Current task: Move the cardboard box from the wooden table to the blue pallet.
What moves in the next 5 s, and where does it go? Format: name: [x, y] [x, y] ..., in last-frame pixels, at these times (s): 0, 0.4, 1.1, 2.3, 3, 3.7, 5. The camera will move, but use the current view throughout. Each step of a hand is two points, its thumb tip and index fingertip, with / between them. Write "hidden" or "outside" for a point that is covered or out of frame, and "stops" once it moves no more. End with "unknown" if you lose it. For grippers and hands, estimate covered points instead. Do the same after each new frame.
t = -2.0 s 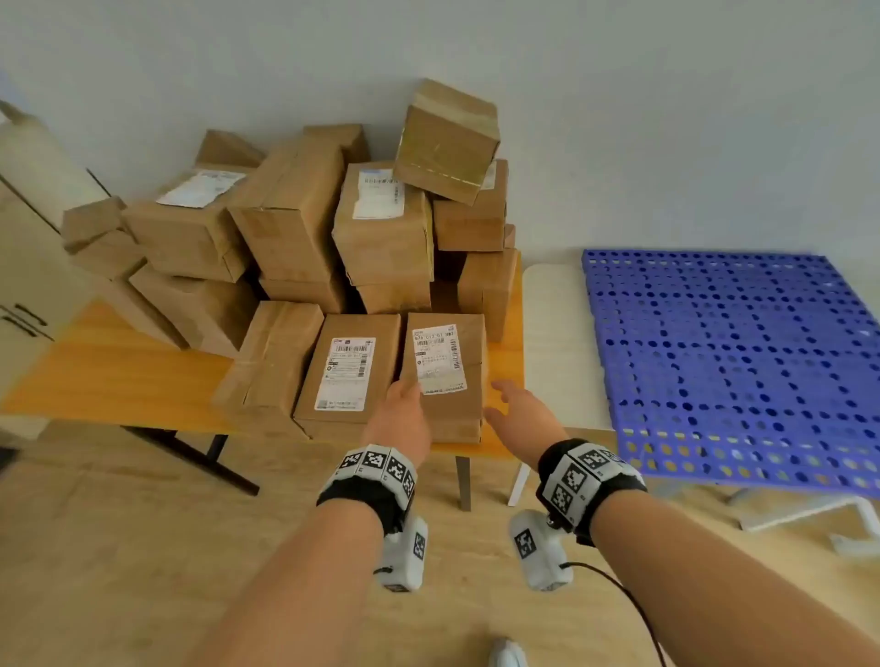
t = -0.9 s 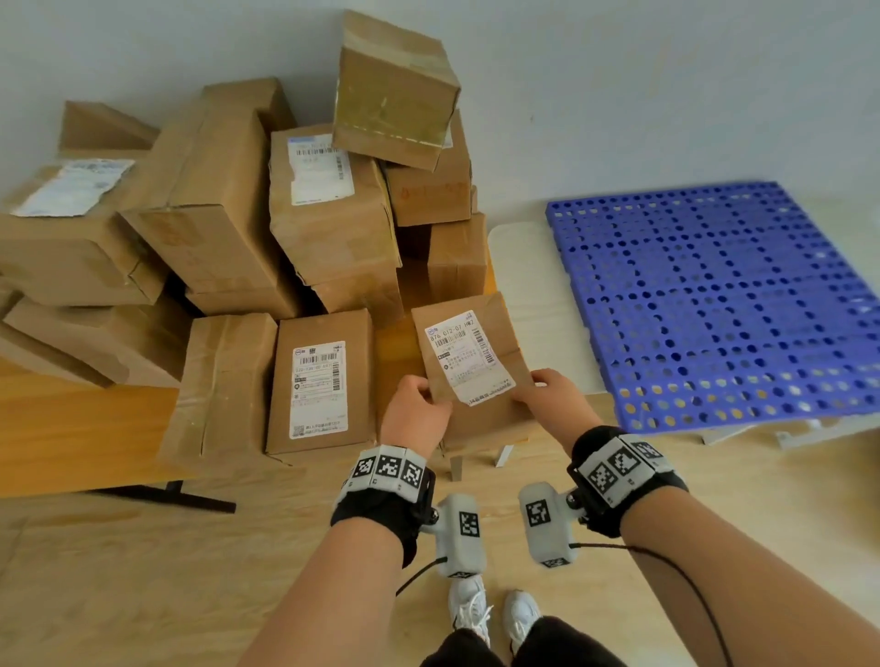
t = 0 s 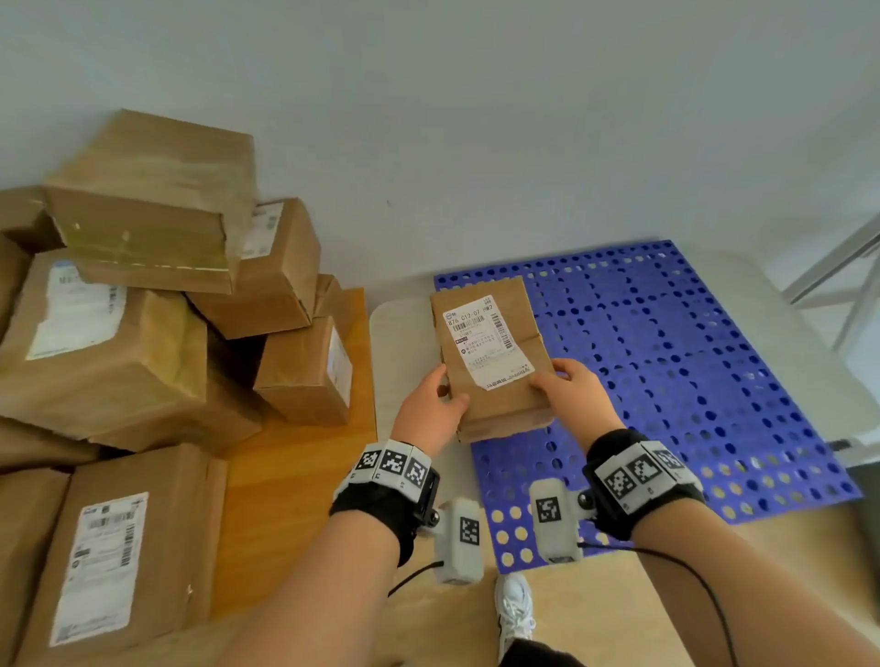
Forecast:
cardboard box with curled white label: [492, 356] [513, 332] stops
cardboard box with flat white label: [126, 557] [126, 557] [126, 557] [126, 557] [170, 538] [266, 529] [642, 279]
left hand: [466, 392]/[466, 366] [491, 360]/[491, 346] [493, 362]/[487, 351] [88, 556]/[100, 520] [119, 621]/[84, 566] [210, 604]/[187, 545] [614, 302]/[597, 291]
right hand: [533, 372]/[543, 361] [549, 341]/[557, 335] [552, 344]/[558, 332] [231, 505]/[241, 463] [171, 588]/[206, 532] [267, 554]/[320, 530] [678, 276]/[681, 279]

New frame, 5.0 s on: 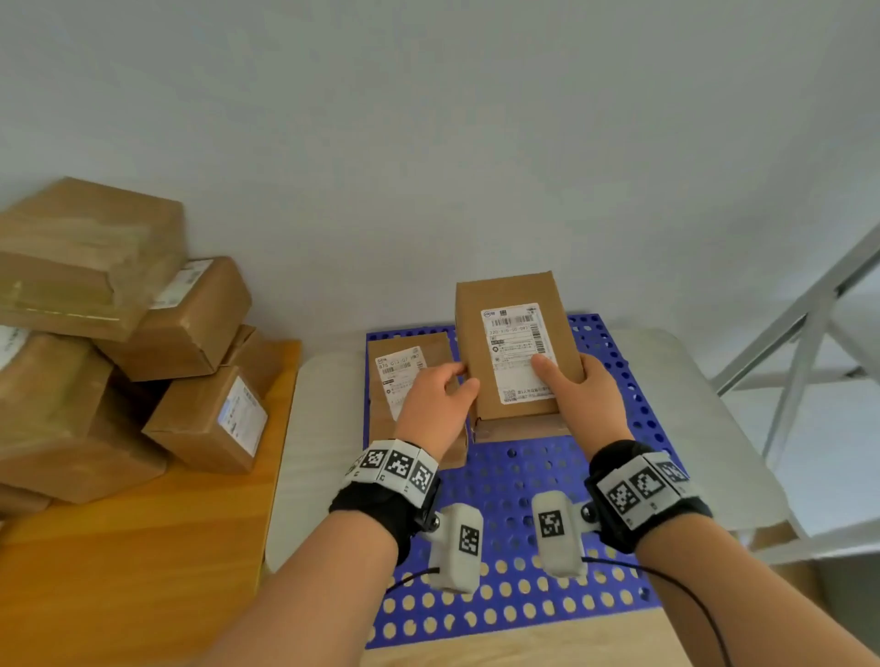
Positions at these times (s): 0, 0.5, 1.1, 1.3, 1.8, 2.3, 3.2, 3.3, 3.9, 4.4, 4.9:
cardboard box with flat white label: [517, 353] [509, 383] stops
taped cardboard box with red-printed label: outside outside outside outside outside outside outside outside outside [23, 593] [73, 601]
left hand: [475, 375]/[470, 362] [481, 410]/[464, 388] [477, 422]/[472, 389] [464, 414]/[460, 380] [330, 465]/[335, 416] outside outside outside outside outside outside
right hand: [538, 354]/[553, 356] [524, 382]/[539, 390] [521, 386]/[553, 369] [524, 383]/[548, 364] [434, 424]/[435, 403] [87, 597]/[115, 552] outside outside outside outside outside/[34, 632]

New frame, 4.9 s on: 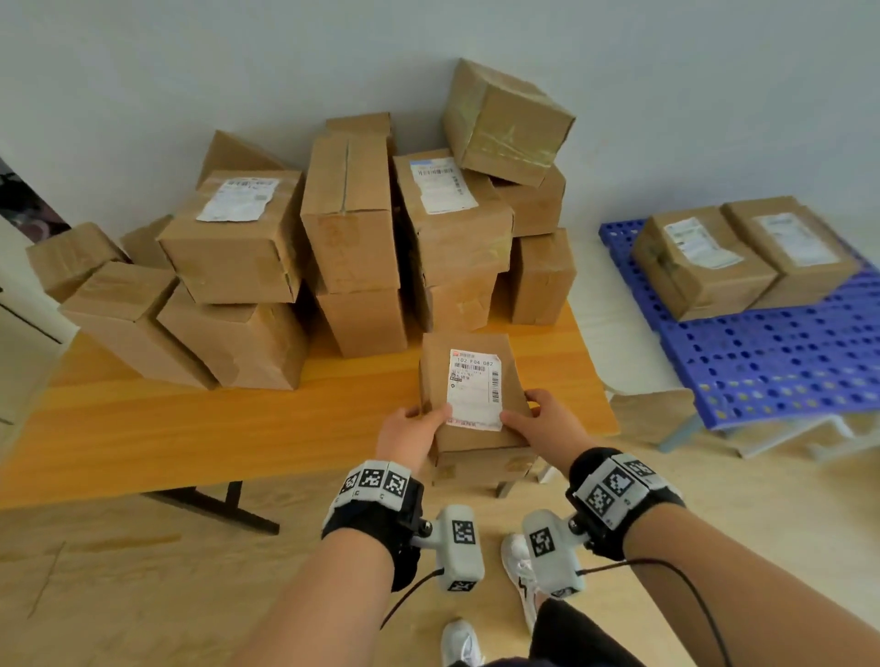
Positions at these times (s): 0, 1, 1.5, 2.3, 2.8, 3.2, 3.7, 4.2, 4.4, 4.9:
taped cardboard box with red-printed label: [474, 402] [815, 360] outside [815, 262] [774, 276] [765, 275] [774, 269] [790, 256] stops
left hand: [451, 404]/[423, 407] outside/[828, 351] outside [849, 245]/[818, 232] [841, 257]/[816, 237] [842, 255]/[817, 238] [837, 255]/[814, 233] [791, 271]/[757, 240] [750, 305]/[713, 273] [643, 380]/[595, 346]
right hand: [503, 412]/[522, 392] outside outside outside [875, 246]/[871, 243] [863, 247]/[870, 243] outside [859, 229]/[850, 208] [817, 257]/[805, 235] [705, 327]/[688, 292]

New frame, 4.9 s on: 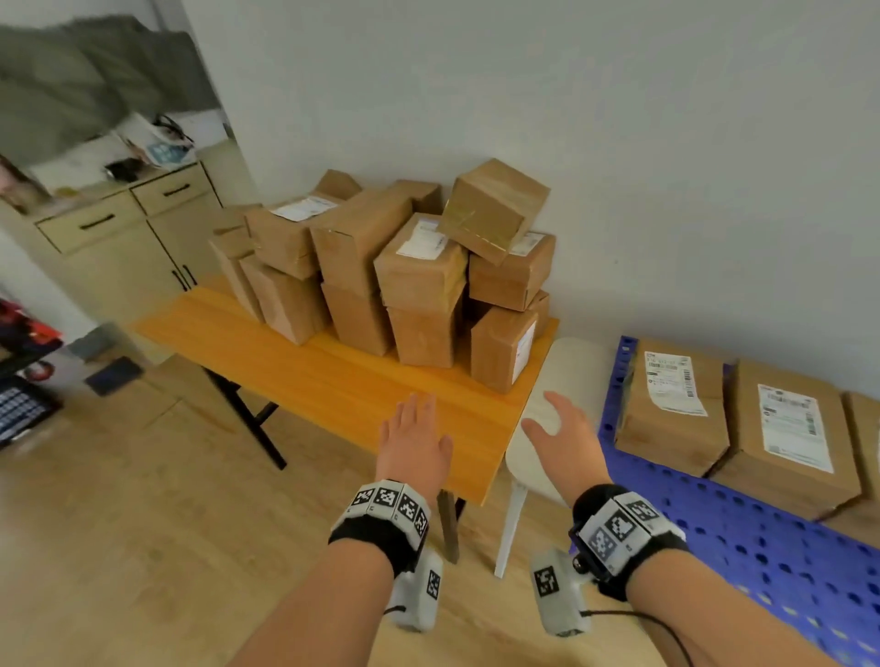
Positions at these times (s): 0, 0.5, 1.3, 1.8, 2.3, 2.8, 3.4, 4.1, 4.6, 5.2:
taped cardboard box with overlapping labels: [360, 237] [360, 237] [360, 237] [352, 233] [343, 270] [338, 332] [409, 426] [482, 435] [623, 493] [662, 505]
left hand: [447, 429]/[427, 384] [366, 325]/[345, 295] [319, 219]/[312, 210] [309, 210]/[314, 219] [283, 238]/[306, 266] [288, 320]/[296, 339] [360, 426]/[362, 412] [430, 432]/[433, 417] [573, 481]/[579, 466] [629, 498]/[634, 484]
right hand: [527, 416]/[547, 387] [407, 310]/[421, 282] [363, 221]/[381, 205] [347, 220]/[361, 213] [331, 255]/[351, 241] [349, 336]/[347, 315] [410, 418]/[420, 432] [482, 452]/[507, 455] [639, 512]/[666, 525] [704, 527]/[722, 537]

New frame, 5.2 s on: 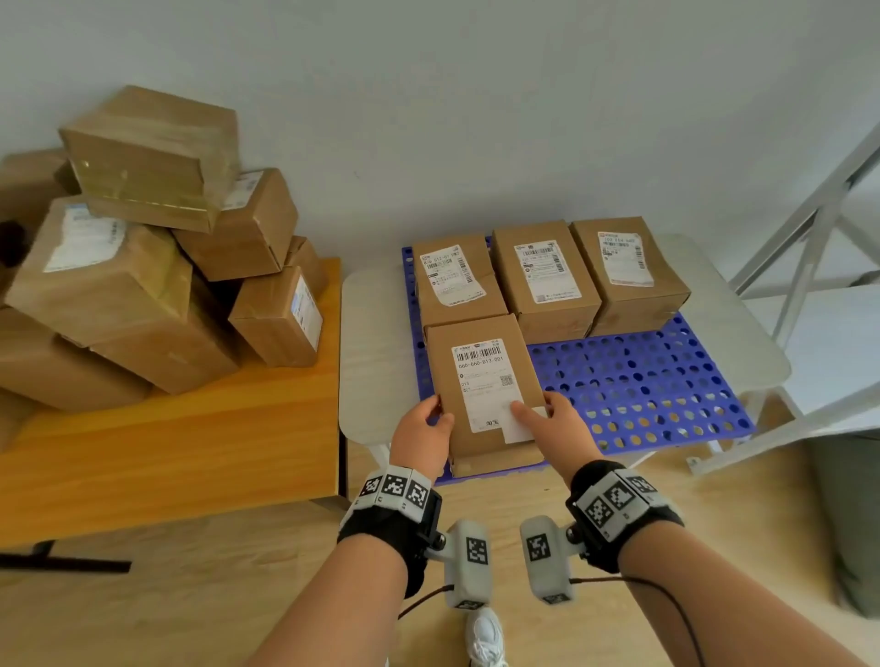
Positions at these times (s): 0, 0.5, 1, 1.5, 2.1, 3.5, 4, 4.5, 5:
cardboard box with blue-marked label: [99, 268] [99, 268] [99, 268] [99, 268] [103, 261] outside outside [246, 283] [503, 279]
left hand: [450, 412]/[451, 393] [429, 402]/[416, 381] [229, 407]/[231, 378] outside/[6, 384] outside outside outside [82, 360]/[101, 329] [474, 331]/[463, 308]
right hand: [513, 399]/[531, 394] [514, 383]/[545, 364] [319, 373]/[341, 336] [81, 377]/[129, 336] [93, 248]/[156, 245] outside outside [183, 336]/[242, 318] [547, 297]/[567, 293]

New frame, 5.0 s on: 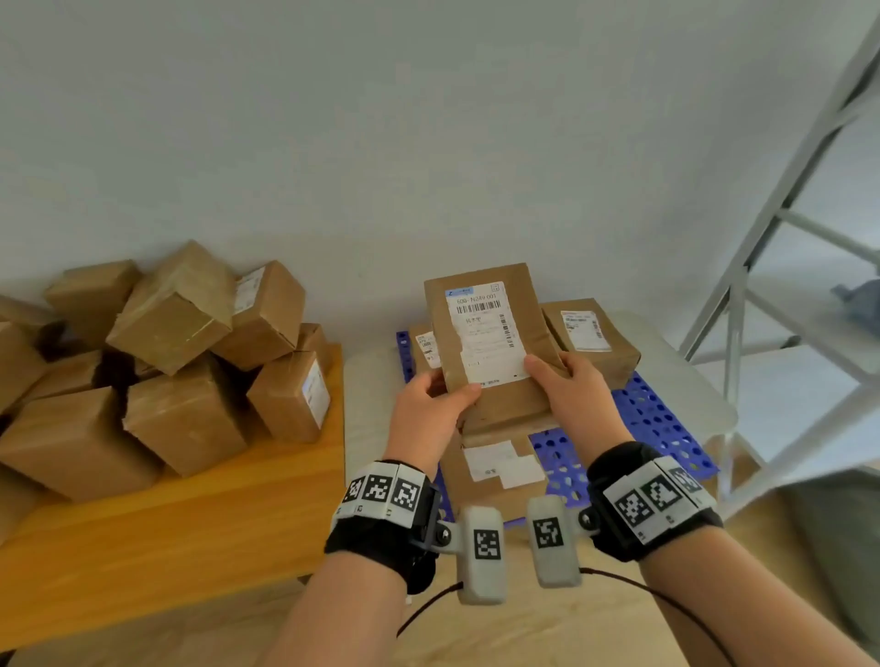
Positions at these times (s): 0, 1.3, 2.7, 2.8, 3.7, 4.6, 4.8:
cardboard box with blue-marked label: [491, 348] [545, 429] [563, 414] [563, 414] [563, 414] hidden hidden
cardboard box with yellow tape: [173, 307] [173, 307] [173, 307] [173, 307] [173, 307] [163, 310] [158, 317]
left hand: [477, 381]/[467, 365] [549, 449]/[525, 420] [393, 436]/[380, 397] [349, 440]/[336, 398] [89, 391]/[82, 368] [107, 327]/[114, 338] [100, 339]/[101, 343]
right hand: [528, 354]/[542, 353] [597, 424]/[598, 423] [482, 378]/[476, 349] [436, 380]/[433, 353] [169, 347]/[189, 329] [161, 288]/[190, 288] [162, 297]/[187, 296]

